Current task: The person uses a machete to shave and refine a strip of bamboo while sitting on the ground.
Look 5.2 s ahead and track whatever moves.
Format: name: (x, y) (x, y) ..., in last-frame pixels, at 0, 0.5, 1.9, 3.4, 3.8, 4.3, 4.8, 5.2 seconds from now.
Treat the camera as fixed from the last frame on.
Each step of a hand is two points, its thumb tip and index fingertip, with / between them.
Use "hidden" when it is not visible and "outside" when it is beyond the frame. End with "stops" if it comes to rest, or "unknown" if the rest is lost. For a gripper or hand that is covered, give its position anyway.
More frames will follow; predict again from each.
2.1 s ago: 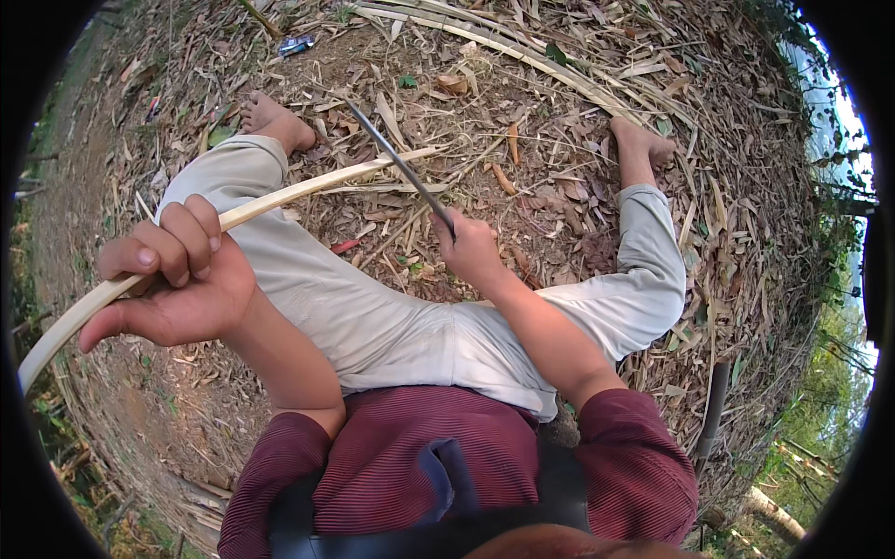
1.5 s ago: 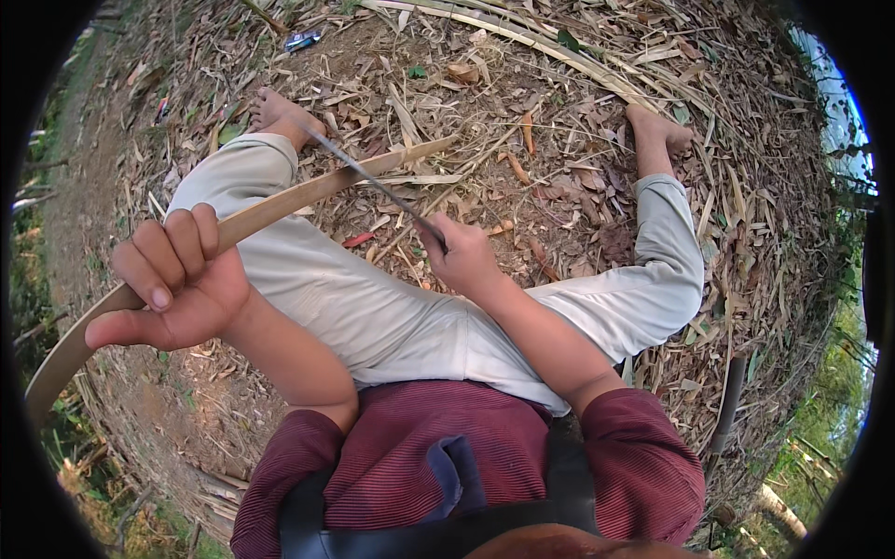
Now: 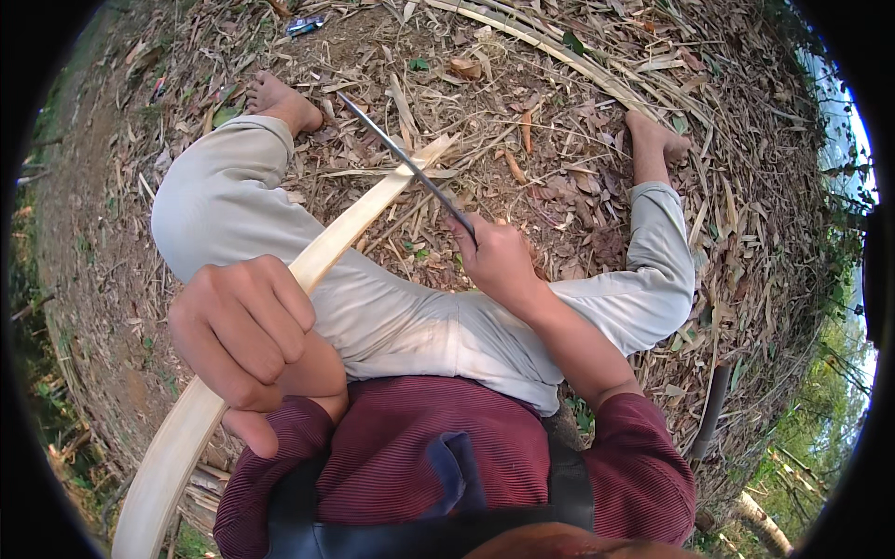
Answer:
machete with wooden handle: (424, 179) (423, 184) (460, 169) (497, 176) stops
long split bamboo strip: (310, 266) (320, 252) (272, 229) (293, 267) (258, 110) (410, 1) (449, 13) (409, 28)
left hand: (268, 459)/(261, 390) (258, 437)/(266, 378) (139, 311)/(211, 323) (169, 511)/(209, 453) (91, 205)/(192, 66) (379, 99)/(409, 94) (435, 122)/(462, 126) (412, 112)/(443, 110)
right hand: (452, 237)/(455, 234) (456, 231)/(462, 229) (473, 200)/(481, 211) (416, 201)/(418, 162) (433, 178)/(431, 163) (432, 141)/(404, 125) (463, 124)/(438, 151) (442, 169)/(439, 179)

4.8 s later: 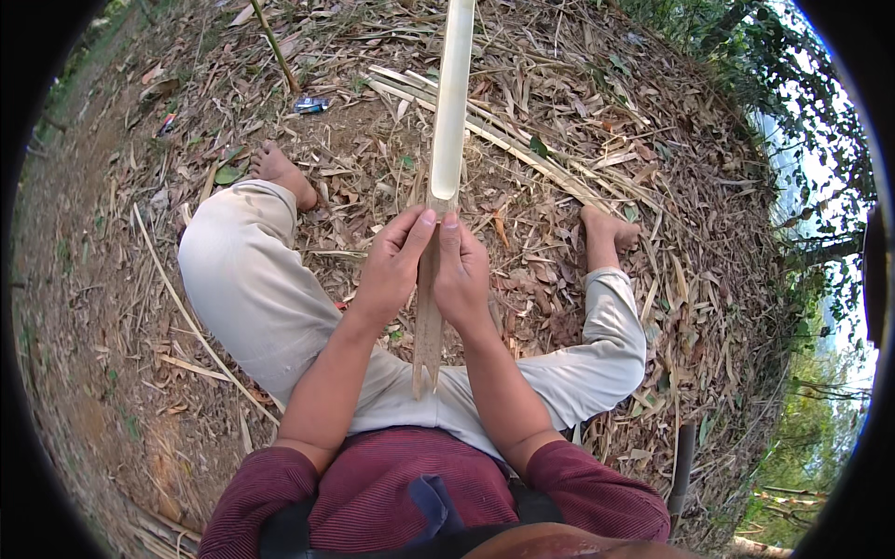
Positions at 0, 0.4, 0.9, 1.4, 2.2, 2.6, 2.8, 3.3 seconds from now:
machete with wooden handle: (471, 263) (471, 263) (471, 263) (471, 263) (465, 261) (466, 263) (469, 259) (449, 237)
long split bamboo strip: (449, 126) (417, 135) (434, 184) (441, 169) (365, 23) (359, 47) (327, 49) (353, 71)
left hand: (429, 215)/(449, 220) (413, 205)/(435, 205) (410, 214)/(427, 209) (445, 252)/(444, 218) outside outside unknown
right hand: (451, 219)/(427, 239) (430, 254)/(425, 263) (442, 238)/(417, 247) (460, 192)/(425, 213) (471, 286)/(488, 284) (470, 285)/(484, 284) (478, 273)/(490, 277) (432, 257)/(422, 277)

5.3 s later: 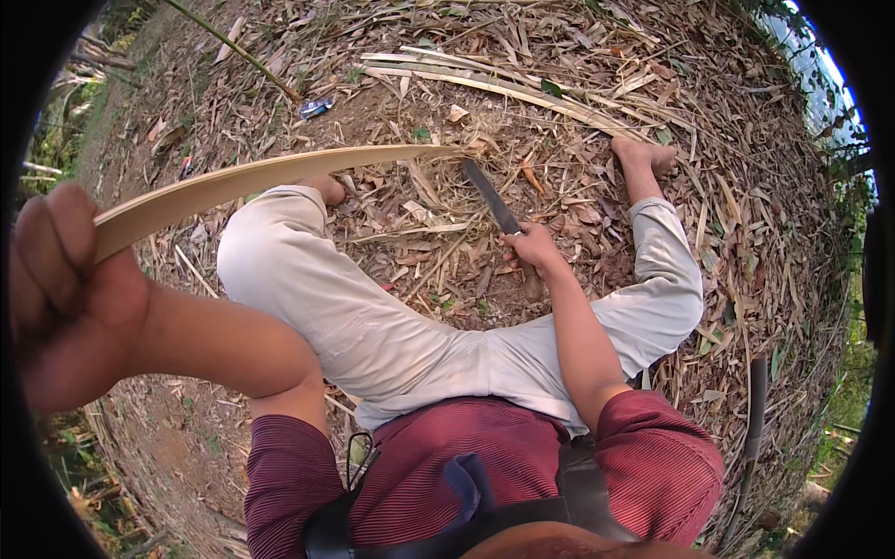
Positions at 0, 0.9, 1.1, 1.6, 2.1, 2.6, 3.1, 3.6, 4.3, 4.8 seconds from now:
machete with wooden handle: (505, 219) (506, 216) (514, 220) (518, 213) (507, 199) (474, 210) (443, 177) (409, 179) (356, 215) (437, 188)
long split bamboo strip: (245, 179) (291, 156) (285, 159) (269, 158) (275, 163) (301, 56) (255, 88) (337, 221) (336, 213) (279, 165)
right hand: (504, 238)/(504, 239) (505, 230)/(512, 237) (523, 239)/(530, 243) (535, 235)/(539, 239) (508, 223)/(508, 227) (466, 226)/(463, 236) (438, 222)/(436, 219) (414, 254)/(414, 237) (417, 255)/(418, 250) (424, 232)/(429, 231)

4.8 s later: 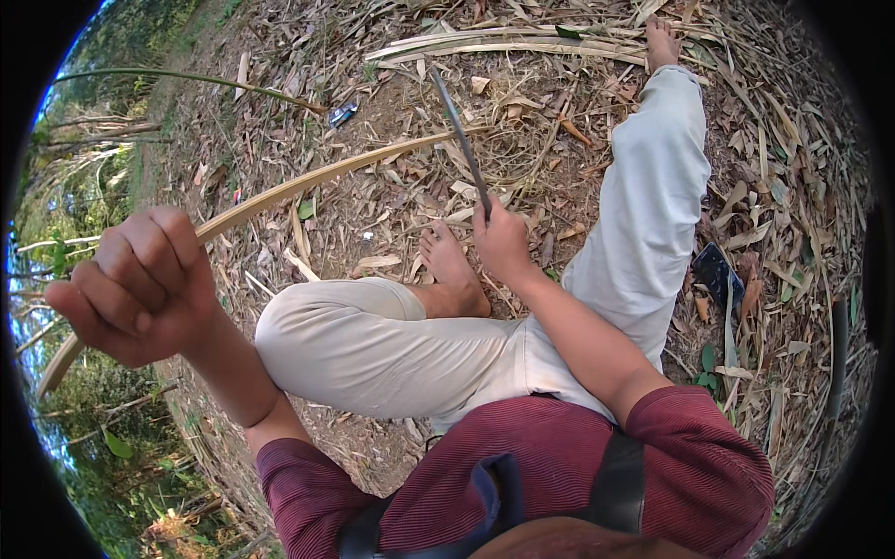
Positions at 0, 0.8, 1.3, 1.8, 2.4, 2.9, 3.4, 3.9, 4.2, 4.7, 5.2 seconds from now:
machete with wooden handle: (471, 164) (447, 155) (496, 168) (412, 158) (337, 251) (366, 200) (381, 187) (379, 185) (443, 156) (425, 156) (460, 155)
long split bamboo strip: (266, 200) (268, 198) (266, 192) (267, 207) (282, 221) (271, 250) (254, 235) (249, 221) (263, 217) (258, 205) (253, 204)
left hand: (51, 296)/(131, 332) (62, 285)/(137, 320) (79, 255)/(111, 264) (77, 320)/(110, 305) (128, 353)/(187, 342) (148, 356)/(210, 352) (137, 322)/(191, 329) (111, 311)/(170, 318) (121, 309)/(179, 321) (105, 295)/(156, 311) (108, 287)/(111, 239)
right hand: (471, 210)/(477, 208) (466, 197)/(474, 197) (494, 194)/(500, 203) (436, 208)/(443, 204) (405, 288)/(415, 273) (424, 260)/(433, 255) (427, 249)/(434, 246) (432, 232)/(439, 224) (462, 202)/(466, 204) (454, 201)/(464, 209) (464, 191)/(470, 204)

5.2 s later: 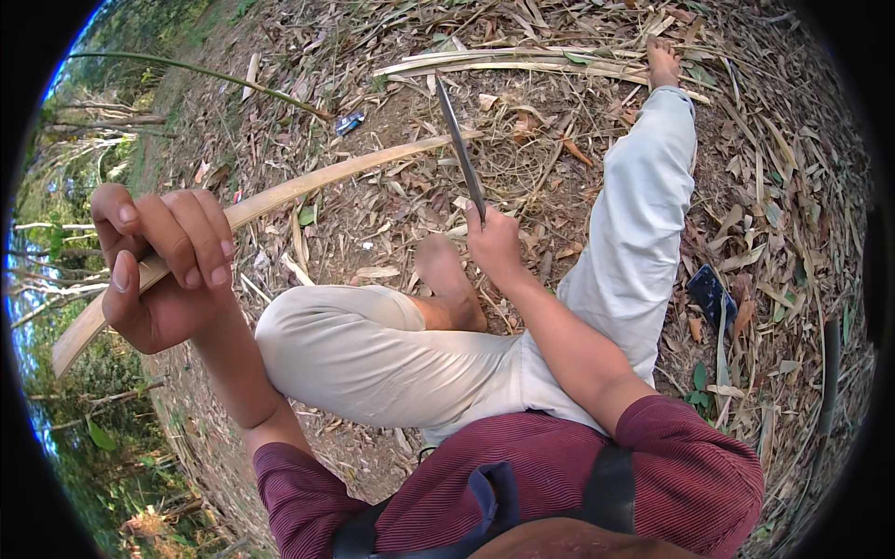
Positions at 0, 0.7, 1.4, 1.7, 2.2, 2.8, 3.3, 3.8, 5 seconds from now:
machete with wooden handle: (467, 170) (411, 187) (459, 163) (436, 169) (436, 168) (458, 156) (497, 192) (397, 182) (416, 188)
long split bamboo strip: (277, 197) (272, 179) (271, 179) (267, 184) (272, 192) (277, 192) (271, 176) (269, 175) (273, 182)
left hand: (116, 265)/(126, 214) (110, 216)/(122, 186) (110, 210)/(127, 175) (113, 211)/(129, 182) (116, 226)/(133, 198) (116, 231)/(138, 203) (103, 204)/(133, 168) (73, 235)/(149, 225) (107, 209)/(154, 226)
right hand: (469, 206)/(473, 220) (436, 242)/(440, 236) (458, 209)/(464, 215) (453, 219)/(459, 217) (458, 216)/(462, 213) (476, 199)/(480, 200) (490, 211)/(497, 221) (429, 229)/(436, 221) (450, 227)/(457, 219)

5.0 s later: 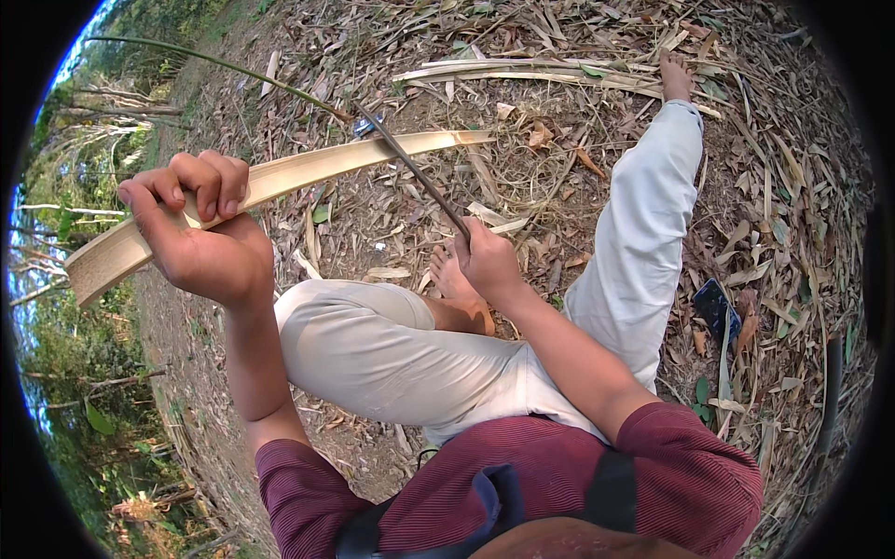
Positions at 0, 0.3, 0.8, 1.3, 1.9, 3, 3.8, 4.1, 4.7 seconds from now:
machete with wooden handle: (431, 190) (440, 184) (467, 180) (454, 182) (499, 190) (496, 196) (475, 193) (473, 193) (492, 180)
long split bamboo strip: (298, 170) (293, 172) (296, 164) (297, 159) (301, 149) (299, 140) (283, 147) (278, 148) (268, 167)
left hand: (129, 182)/(175, 204) (140, 175)/(176, 199) (148, 160)/(181, 187) (139, 158)/(187, 169) (137, 156)/(182, 162) (125, 152)/(175, 149) (131, 152)/(169, 154) (123, 165)/(159, 163) (106, 187)/(153, 186)
right hand: (463, 231)/(470, 223) (462, 228)/(468, 223) (482, 220)/(488, 218) (467, 228)/(471, 224) (490, 206)/(488, 226) (496, 197)/(485, 223) (479, 201)/(477, 232) (474, 205)/(478, 233) (475, 201)/(485, 211)

